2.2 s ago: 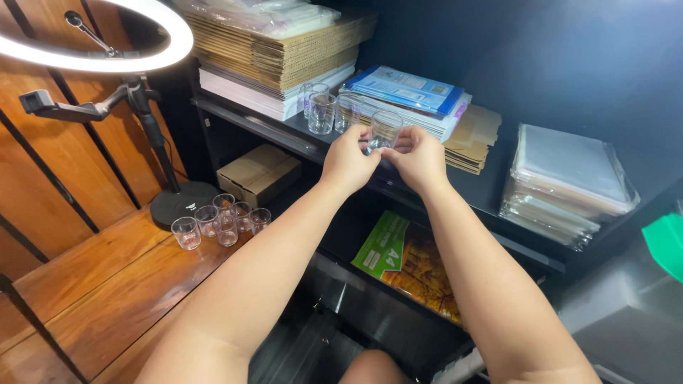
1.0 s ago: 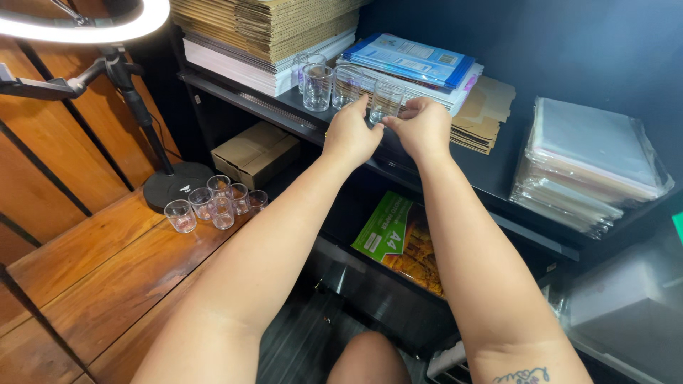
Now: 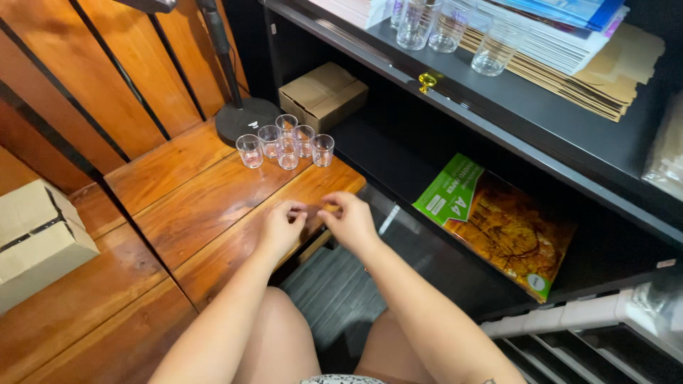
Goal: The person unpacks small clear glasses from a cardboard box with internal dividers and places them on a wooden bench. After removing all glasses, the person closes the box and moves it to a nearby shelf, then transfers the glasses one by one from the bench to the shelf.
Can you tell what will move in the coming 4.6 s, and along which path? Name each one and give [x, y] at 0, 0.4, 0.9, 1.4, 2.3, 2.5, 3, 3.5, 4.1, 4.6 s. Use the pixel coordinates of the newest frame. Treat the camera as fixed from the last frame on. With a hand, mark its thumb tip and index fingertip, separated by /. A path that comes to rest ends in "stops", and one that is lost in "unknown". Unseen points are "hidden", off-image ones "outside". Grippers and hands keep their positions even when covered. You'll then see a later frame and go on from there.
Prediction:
small clear glass: [322, 150] [322, 150] [322, 150] [322, 150] [322, 150] [320, 151] [323, 157] [357, 112] [459, 40] [463, 42]
left hand: [305, 215]/[305, 210] [305, 227]/[306, 221] [305, 228]/[307, 221] [305, 228]/[307, 222] [323, 180]/[308, 157] [328, 177]/[308, 148] [329, 189]/[311, 154] [363, 153]/[338, 106] [451, 84]/[440, 31] [454, 72]/[441, 32]
right hand: [320, 213]/[323, 197] [312, 229]/[307, 219] [313, 229]/[307, 219] [317, 234]/[307, 219] [327, 172]/[341, 147] [319, 167]/[332, 146] [319, 171]/[333, 152] [353, 133]/[376, 106] [448, 63]/[477, 39] [468, 59]/[491, 43]

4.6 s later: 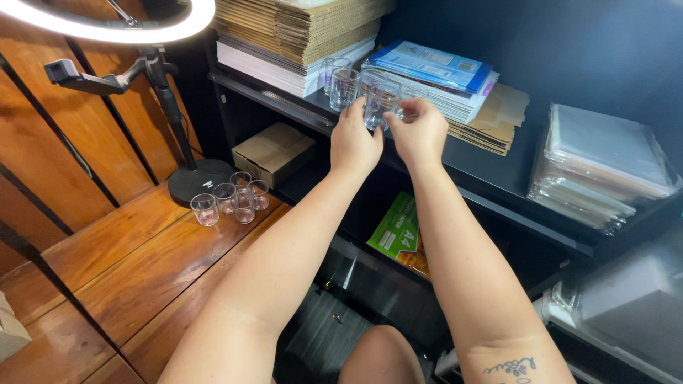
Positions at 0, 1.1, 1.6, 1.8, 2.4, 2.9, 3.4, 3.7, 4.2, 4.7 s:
left hand: [378, 128]/[363, 99] [382, 124]/[363, 100] [375, 134]/[356, 109] [354, 179]/[339, 155] [256, 279]/[252, 270] [254, 290]/[254, 284] [253, 291]/[254, 285] [253, 292]/[254, 287] [254, 290]/[254, 285] [240, 242]/[235, 231]
right hand: [388, 118]/[403, 105] [408, 109]/[429, 94] [411, 112]/[429, 97] [381, 151]/[388, 142] [279, 269]/[278, 266] [254, 300]/[252, 287] [254, 303]/[253, 289] [254, 303]/[253, 288] [255, 302]/[254, 289] [253, 242]/[261, 227]

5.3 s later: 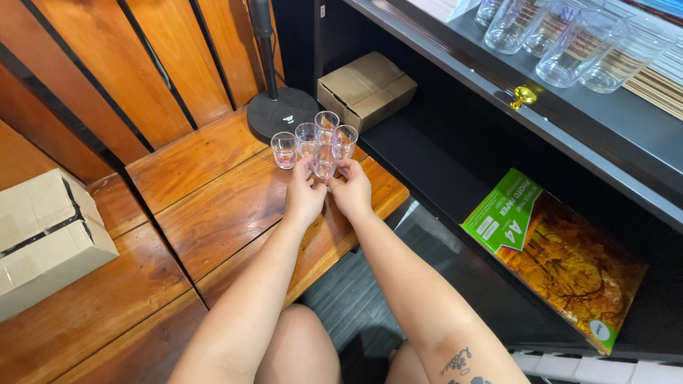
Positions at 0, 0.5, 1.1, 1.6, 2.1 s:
small clear glass: [323, 163] [331, 177] [426, 158] outside outside
left hand: [323, 184]/[309, 157] [333, 203]/[317, 176] [418, 203]/[405, 158] [632, 139]/[670, 69] [671, 131]/[681, 71]
right hand: [326, 177]/[339, 161] [324, 193]/[344, 168] [408, 184]/[445, 152] [659, 115]/outside [664, 109]/outside

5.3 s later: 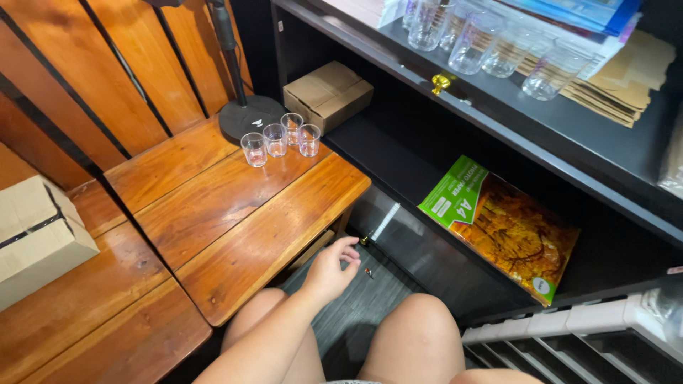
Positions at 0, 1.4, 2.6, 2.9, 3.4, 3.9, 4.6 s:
small clear glass: [308, 140] [306, 144] [409, 96] [502, 73] [524, 69] stops
left hand: [356, 262]/[357, 241] [309, 165]/[293, 142] [403, 143]/[391, 86] [484, 122]/[484, 56] [513, 113]/[507, 59] [514, 116]/[509, 67] [447, 196]/[444, 170]
right hand: outside [306, 163]/[319, 139] [401, 124]/[429, 93] [488, 98]/[526, 72] [517, 91]/[556, 68] [516, 88]/[551, 72] [479, 144]/[489, 142]

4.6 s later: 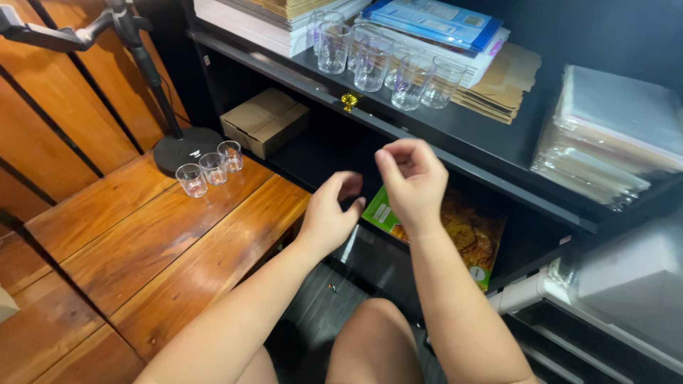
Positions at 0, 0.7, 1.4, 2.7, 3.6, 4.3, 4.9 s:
small clear glass: [192, 180] [192, 180] [192, 180] [192, 180] [182, 180] [201, 201] [327, 153]
left hand: [366, 201]/[361, 178] [235, 252]/[233, 247] [220, 261]/[229, 280] [194, 256]/[202, 252] [185, 199]/[168, 177] [203, 213]/[187, 200] [322, 181]/[306, 156]
right hand: [379, 151]/[387, 148] [255, 273]/[250, 253] [244, 286]/[235, 268] [234, 270]/[235, 259] [179, 205]/[199, 179] [205, 218]/[216, 194] [324, 177]/[345, 145]

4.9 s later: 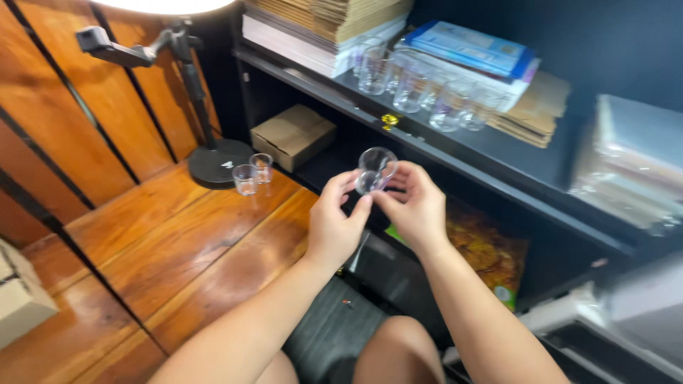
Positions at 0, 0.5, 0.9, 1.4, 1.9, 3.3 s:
small clear glass: [375, 172] [507, 126] [519, 124] stops
left hand: [372, 198]/[357, 174] [501, 159]/[491, 126] [499, 152]/[506, 123] [504, 151]/[503, 117] [503, 150]/[501, 115] [333, 300]/[342, 293]
right hand: [370, 194]/[391, 164] [501, 149]/[530, 122] [511, 141]/[538, 121] [513, 138]/[542, 115] [511, 138]/[549, 115] [335, 290]/[334, 288]

